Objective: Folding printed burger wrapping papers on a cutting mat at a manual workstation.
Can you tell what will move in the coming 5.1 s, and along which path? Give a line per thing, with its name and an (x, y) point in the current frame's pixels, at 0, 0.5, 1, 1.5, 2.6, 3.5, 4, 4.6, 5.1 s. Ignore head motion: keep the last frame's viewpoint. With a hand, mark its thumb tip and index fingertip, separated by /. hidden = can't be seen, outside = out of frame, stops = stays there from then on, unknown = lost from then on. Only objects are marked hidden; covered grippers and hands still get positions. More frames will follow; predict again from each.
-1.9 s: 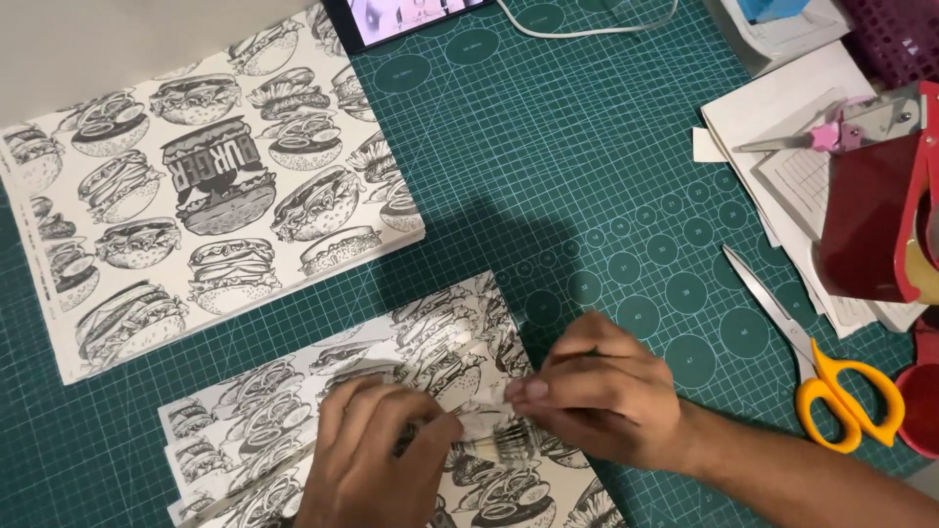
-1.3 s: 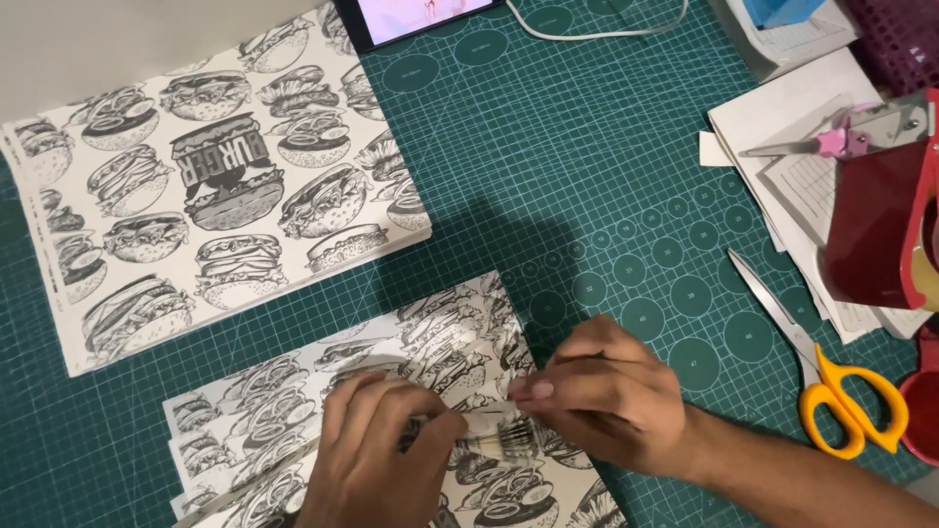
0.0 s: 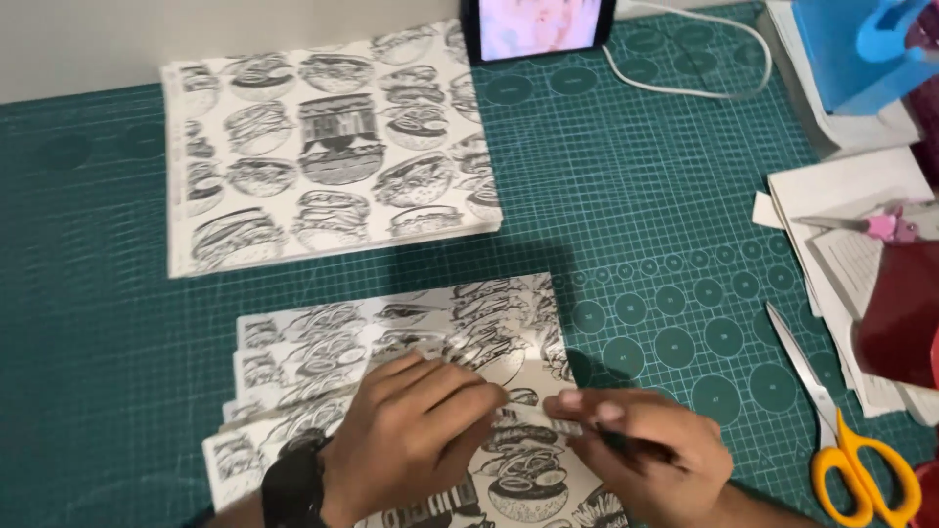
bunch of burger-print wrapping papers: (425, 496) (189, 512) (42, 419) (76, 418) (122, 397) stops
fanned stack of burger-print wrapping papers: (389, 330) (389, 330) (389, 330) (389, 330) (418, 463) (417, 465) (414, 467) stops
left hand: (498, 406)/(504, 404) (173, 508)/(311, 445) outside outside (490, 365)/(487, 330) (498, 379)/(490, 344) (490, 378)/(486, 386) (494, 382)/(487, 385) (483, 387)/(488, 387)
right hand: (571, 440)/(606, 411) (639, 422)/(681, 353) (624, 377)/(645, 322) (626, 369)/(635, 308) (548, 381)/(561, 336) (552, 390)/(564, 363) (552, 382)/(566, 335) (554, 378)/(565, 342) (561, 374)/(575, 332)

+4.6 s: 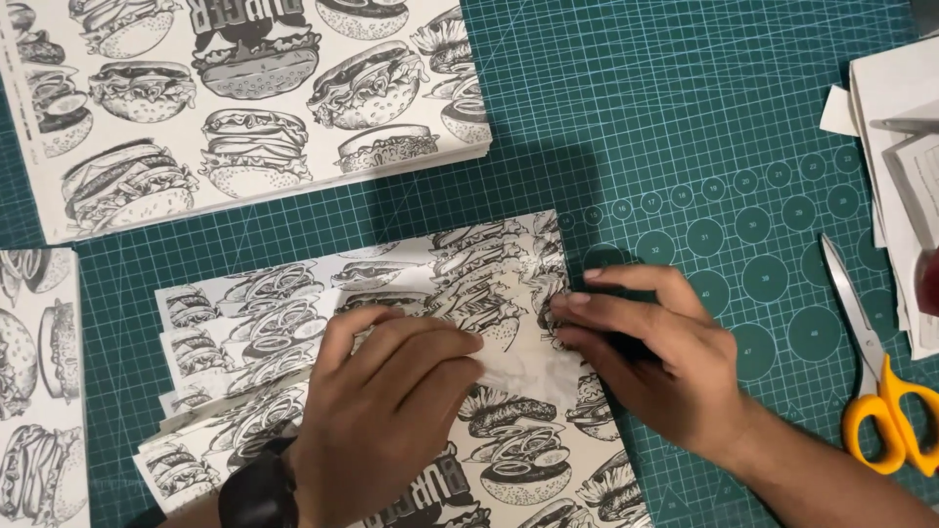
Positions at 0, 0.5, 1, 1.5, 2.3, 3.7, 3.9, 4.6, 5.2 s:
fanned stack of burger-print wrapping papers: (396, 440) (396, 436) (399, 435) (399, 437) (402, 435) (396, 433) (397, 429) (397, 427) (398, 409)
left hand: (487, 360)/(478, 366) (474, 362)/(479, 367) (471, 362)/(484, 373) (485, 373)/(478, 382) (492, 367)/(484, 378) (489, 374)/(487, 373) (489, 372)/(485, 376) (505, 388)/(489, 378) (489, 367)/(493, 377)
right hand: (558, 343)/(576, 308) (568, 338)/(589, 295) (574, 356)/(596, 318) (583, 371)/(599, 316) (558, 340)/(580, 289) (555, 355)/(573, 319) (580, 369)/(601, 335) (572, 390)/(645, 327) (552, 346)/(569, 313)

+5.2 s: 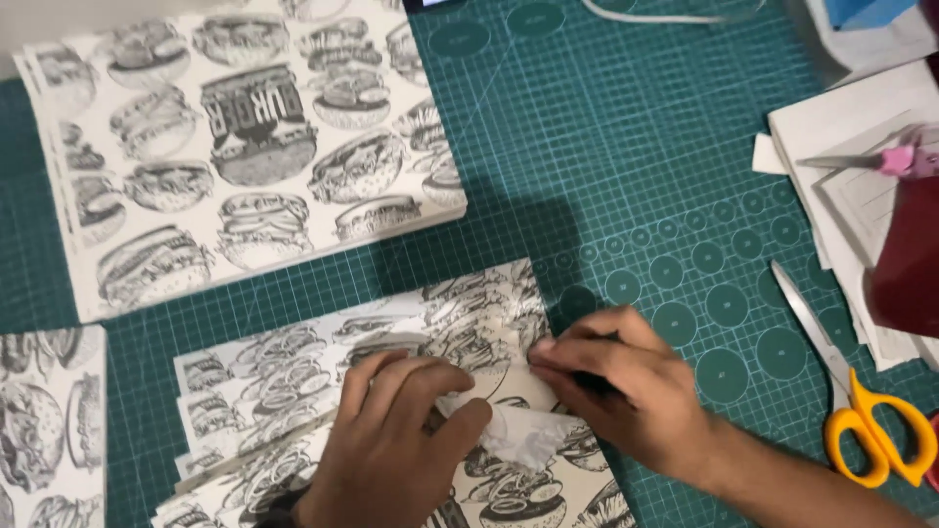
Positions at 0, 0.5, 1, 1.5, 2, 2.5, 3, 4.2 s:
fanned stack of burger-print wrapping papers: (399, 455) (403, 438) (405, 434) (403, 435) (402, 440) (400, 465) (398, 463) (402, 438)
left hand: (478, 405)/(481, 415) (517, 454)/(483, 414) (482, 408)/(476, 414) (506, 427)/(482, 416) (500, 434)/(478, 412) (482, 403)/(481, 405) (481, 405)/(479, 405) (472, 410)/(477, 409)
right hand: (534, 381)/(543, 349) (537, 377)/(549, 327) (553, 369)/(561, 332) (554, 398)/(568, 380) (547, 393)/(558, 375) (546, 388)/(580, 338) (547, 376)/(562, 326) (545, 366)/(554, 321)

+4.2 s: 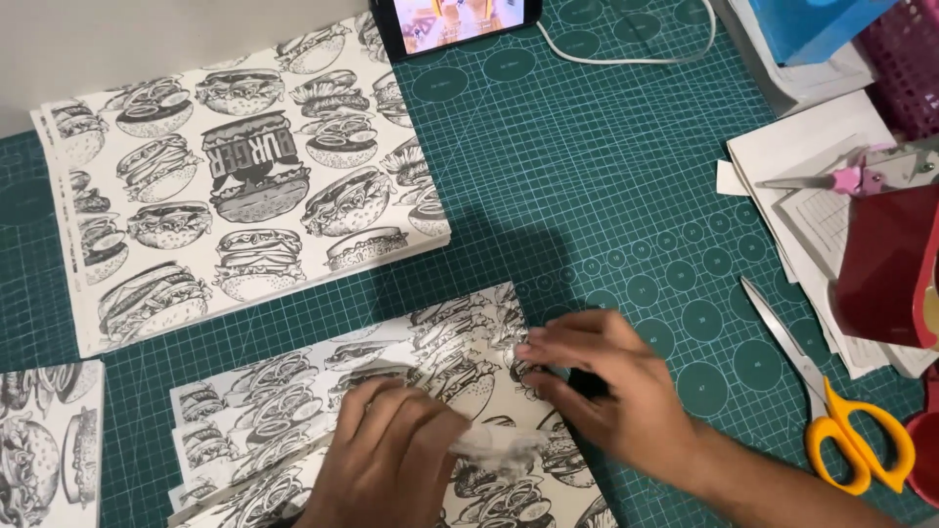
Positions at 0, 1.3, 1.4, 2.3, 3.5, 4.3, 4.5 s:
fanned stack of burger-print wrapping papers: (393, 462) (393, 466) (394, 467) (388, 484) (391, 479) (396, 463) (394, 469)
left hand: (460, 433)/(464, 431) (463, 442)/(465, 436) (470, 447)/(470, 433) (476, 428)/(467, 426) (467, 428)/(471, 428) (489, 441)/(477, 431) (471, 435)/(472, 433)
right hand: (531, 387)/(534, 342) (532, 402)/(539, 360) (524, 395)/(522, 352) (532, 403)/(550, 355) (526, 404)/(535, 357) (526, 413)/(543, 376) (529, 399)/(549, 340)

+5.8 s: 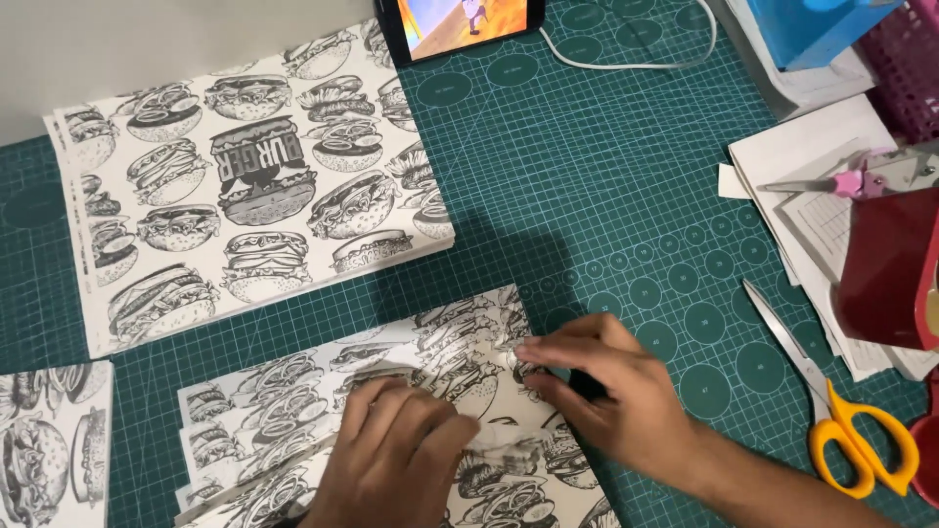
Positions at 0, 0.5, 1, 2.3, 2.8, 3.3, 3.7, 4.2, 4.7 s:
fanned stack of burger-print wrapping papers: (399, 462) (398, 463) (398, 467) (400, 474) (399, 479) (398, 474) (398, 474) (391, 488) (390, 486)
left hand: (484, 441)/(474, 444) (471, 432)/(479, 434) (486, 450)/(475, 435) (472, 427)/(475, 431) (467, 426)/(471, 432) (477, 430)/(474, 420) (456, 417)/(473, 426) (472, 423)/(472, 431) (480, 426)/(474, 421)
right hand: (531, 389)/(531, 345) (538, 420)/(547, 391) (536, 417)/(545, 397) (534, 409)/(552, 354) (550, 415)/(552, 377) (529, 413)/(535, 379) (535, 386)/(529, 345) (543, 399)/(551, 347) (545, 406)/(566, 350)

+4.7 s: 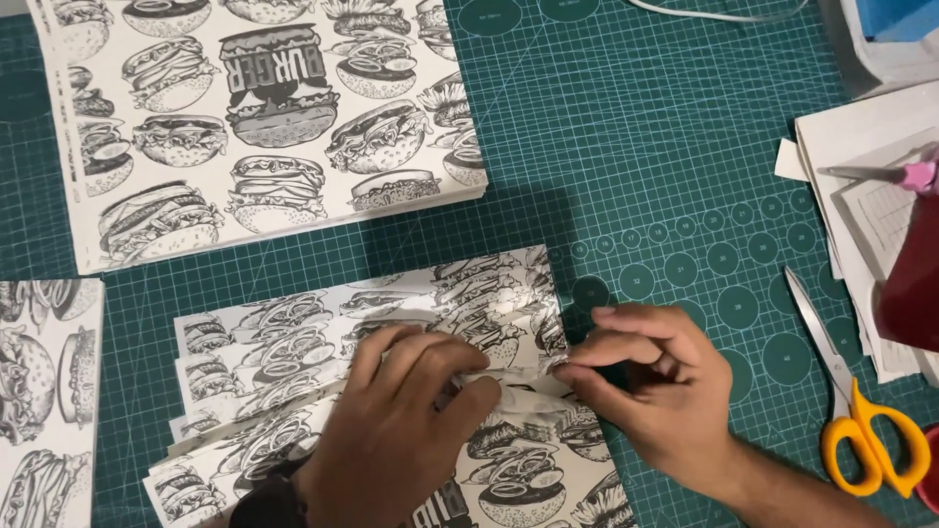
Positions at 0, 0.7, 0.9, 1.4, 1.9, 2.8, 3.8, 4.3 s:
fanned stack of burger-print wrapping papers: (399, 443) (401, 445) (404, 437) (416, 415) (413, 416) (411, 422) (403, 440) (411, 422)
left hand: (497, 392)/(492, 386) (496, 396)/(492, 387) (487, 390)/(491, 393) (510, 399)/(496, 399) (499, 399)/(484, 359) (494, 385)/(495, 390) (491, 405)/(492, 380) (485, 392)/(498, 392)
right hand: (567, 378)/(600, 322) (573, 376)/(592, 343) (555, 354)/(566, 312) (570, 363)/(582, 329) (556, 373)/(579, 347) (553, 368)/(580, 301) (552, 376)/(577, 333) (543, 361)/(563, 318)

